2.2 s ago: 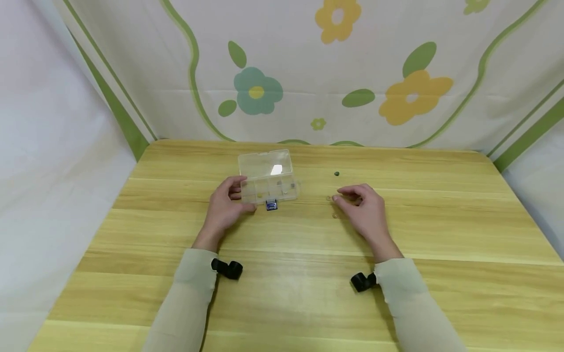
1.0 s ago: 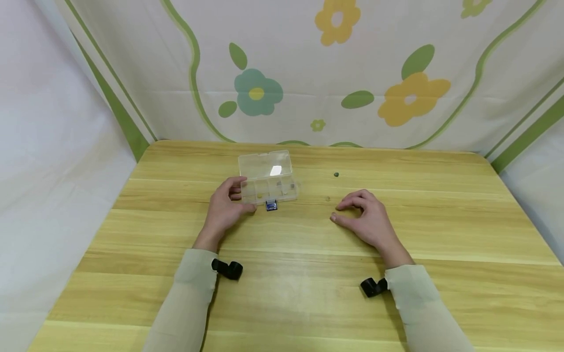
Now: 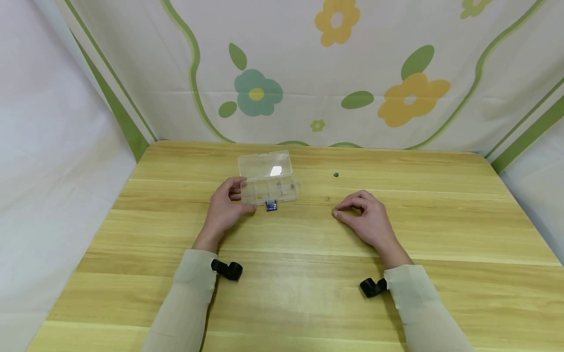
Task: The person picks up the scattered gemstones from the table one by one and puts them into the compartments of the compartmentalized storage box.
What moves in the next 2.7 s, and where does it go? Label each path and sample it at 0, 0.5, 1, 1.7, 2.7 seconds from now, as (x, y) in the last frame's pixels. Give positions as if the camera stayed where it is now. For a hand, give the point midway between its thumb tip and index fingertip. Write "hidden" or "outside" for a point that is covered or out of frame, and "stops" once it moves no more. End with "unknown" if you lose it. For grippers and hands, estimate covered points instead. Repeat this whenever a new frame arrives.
small amber gemstone: (334, 211) (335, 209) (333, 207) (314, 208) (288, 202)
right hand: (336, 212) (336, 210) (334, 208) (316, 209) (290, 203)

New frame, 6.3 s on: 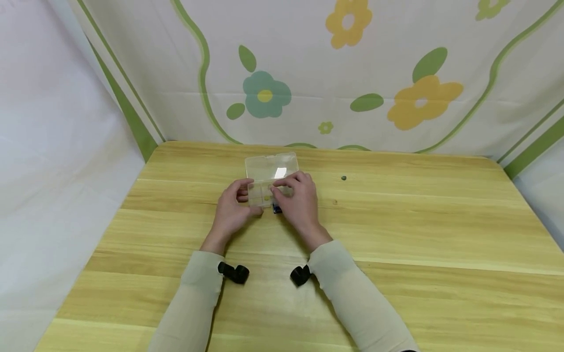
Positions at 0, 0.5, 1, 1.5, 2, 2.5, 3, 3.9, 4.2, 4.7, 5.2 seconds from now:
right hand: (272, 188) (282, 190) (304, 195) (328, 197) (338, 200) (338, 204) (337, 204) (337, 205) (337, 204) (337, 204) (327, 199)

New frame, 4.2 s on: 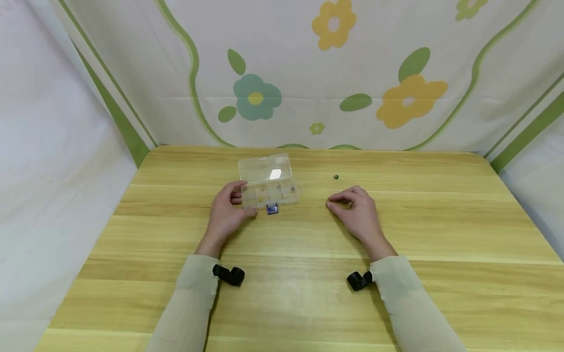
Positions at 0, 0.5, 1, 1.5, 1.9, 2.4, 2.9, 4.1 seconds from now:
small pale green gemstone: (328, 202) (328, 202) (319, 198) (298, 199) (300, 197) (316, 194) (324, 188) (314, 188)
right hand: (329, 203) (330, 203) (319, 198) (298, 199) (301, 197) (317, 194) (333, 190) (317, 186)

